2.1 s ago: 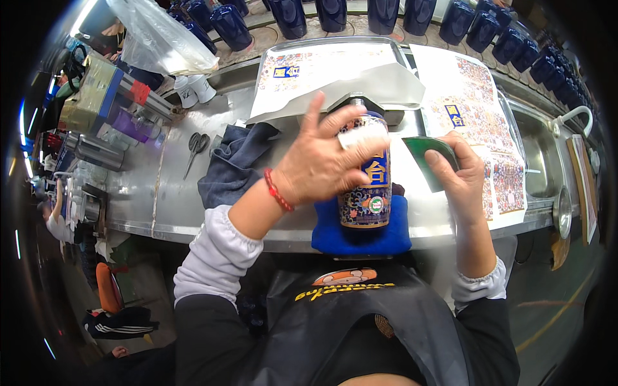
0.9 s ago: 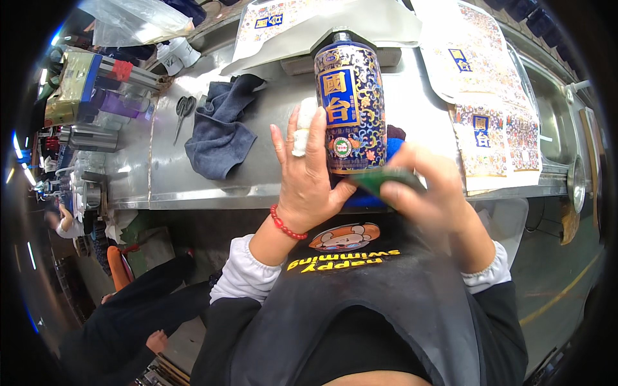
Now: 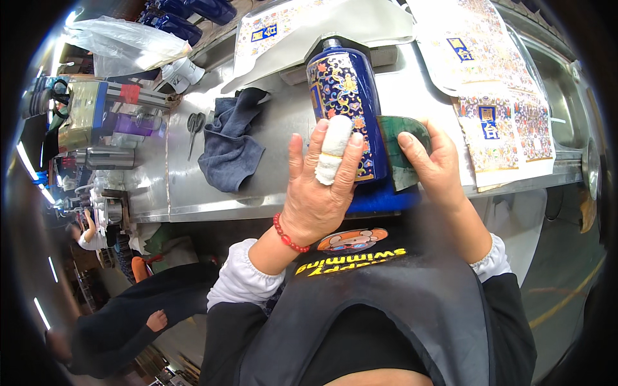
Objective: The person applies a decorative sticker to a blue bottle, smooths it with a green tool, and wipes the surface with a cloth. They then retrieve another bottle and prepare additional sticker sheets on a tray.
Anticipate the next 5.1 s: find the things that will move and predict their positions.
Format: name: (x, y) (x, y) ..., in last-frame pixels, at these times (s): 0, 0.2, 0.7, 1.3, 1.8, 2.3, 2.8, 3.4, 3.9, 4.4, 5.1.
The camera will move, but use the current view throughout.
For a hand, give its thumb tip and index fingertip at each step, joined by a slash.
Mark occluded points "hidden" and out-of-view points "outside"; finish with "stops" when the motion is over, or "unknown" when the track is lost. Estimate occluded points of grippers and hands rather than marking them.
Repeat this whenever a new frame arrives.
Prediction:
blue bottle with floral decal: (346, 111) (345, 103) (347, 102) (338, 94) (350, 113) (349, 110) (353, 113) (344, 108) (354, 113) (356, 112) (359, 111)
green scraper card: (403, 147) (403, 144) (403, 145) (414, 141) (396, 87) (363, 163) (384, 95) (397, 82) (341, 62) (351, 111) (402, 68)
left hand: (350, 175)/(360, 138) (381, 205)/(386, 153) (399, 179)/(354, 73) (411, 155)/(376, 68) (368, 184)/(313, 123) (372, 183)/(323, 111) (378, 186)/(325, 108) (338, 141)/(315, 71) (367, 195)/(320, 119) (366, 178)/(315, 116) (370, 180)/(318, 118)
right hand: (401, 137)/(399, 132) (400, 137)/(400, 133) (400, 140)/(405, 139) (413, 137)/(413, 136) (383, 72)/(386, 70) (366, 154)/(350, 138) (379, 77)/(384, 82) (399, 70)/(394, 74) (342, 90)/(327, 77) (351, 129)/(336, 111) (406, 58)/(398, 54)

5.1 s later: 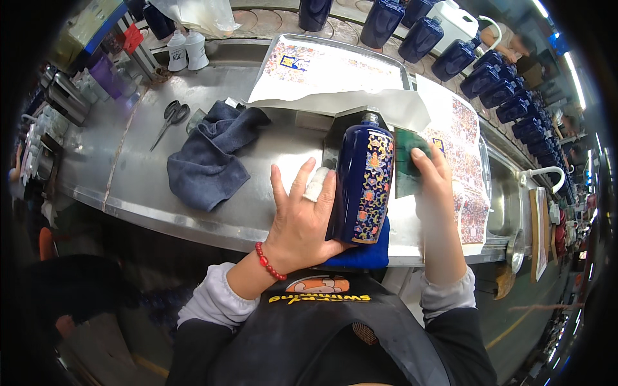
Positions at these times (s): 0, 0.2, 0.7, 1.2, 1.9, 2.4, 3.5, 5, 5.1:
green scraper card: (409, 159) (403, 152) (393, 141) (385, 204) (405, 190) (418, 215) (369, 235) (378, 225) (375, 229)
left hand: (351, 240)/(328, 173) (353, 239)/(330, 173) (352, 238)/(331, 173) (353, 237)/(332, 170) (365, 257)/(358, 184) (359, 264)/(376, 208) (355, 230)/(334, 163) (391, 230)/(374, 159) (387, 222)/(367, 152)
right hand: (418, 155)/(411, 147) (406, 145)/(401, 127) (399, 135)/(398, 109) (387, 199)/(391, 171) (402, 197)/(409, 174) (415, 221)/(419, 209) (379, 255)/(379, 239) (389, 228)/(390, 218) (387, 228)/(388, 218)

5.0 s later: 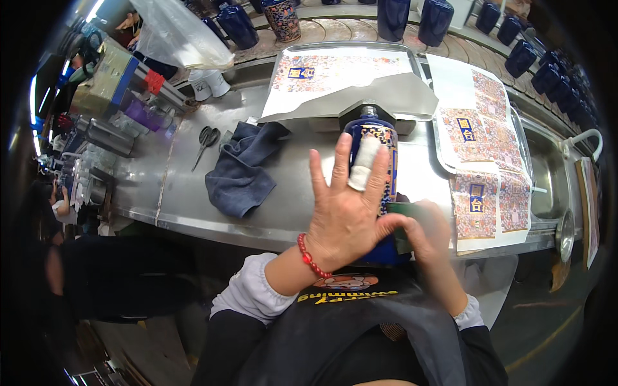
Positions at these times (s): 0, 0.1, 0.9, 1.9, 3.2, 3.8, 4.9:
blue bottle with floral decal: (371, 169) (371, 170) (341, 189) (331, 190) (486, 168) hidden hidden
green scraper card: (404, 218) (401, 223) hidden hidden (421, 173) (421, 173) hidden
floral decal sheet with white backing: (590, 207) (590, 207) (590, 207) (590, 207) (590, 207) (590, 207) (579, 188)
left hand: (402, 222)/(373, 151) (398, 213)/(367, 145) (348, 235)/(311, 181) (342, 232)/(305, 182) (489, 161)/(481, 121) (546, 162)/(531, 144) (555, 171)/(547, 158)
right hand: (406, 220)/(409, 209) (404, 220)/(407, 210) (526, 131)/(522, 127) (504, 94)/(501, 86) (586, 206)/(587, 206) (583, 173)/(580, 157) (575, 159)/(575, 157)

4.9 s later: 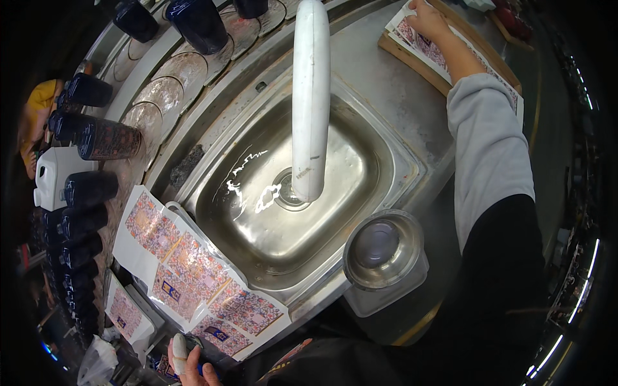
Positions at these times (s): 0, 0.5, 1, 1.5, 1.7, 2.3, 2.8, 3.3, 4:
floral decal sheet with white backing: (454, 50) (479, 59) (508, 93) (520, 138) (495, 152) (480, 195) (497, 281) (415, 380) (226, 361)
small steel bowl: (382, 250) (382, 250) (382, 250) (382, 250) (382, 250) (382, 250) (382, 250) (382, 250) (369, 276)
left hand: (207, 362)/(195, 345) (212, 367)/(204, 350) (254, 361)/(245, 335) (474, 105)/(445, 124) (423, 136)/(416, 138) (396, 252)/(408, 208) (467, 367)/(484, 347) outside (208, 368)/(205, 349)
right hand: (410, 15)/(411, 10) (460, 26)/(453, 22) (557, 57)/(551, 49) (478, 155)/(478, 136) (458, 212)/(461, 196) (538, 227)/(541, 209) (478, 353)/(489, 350) outside (390, 284)/(397, 267)

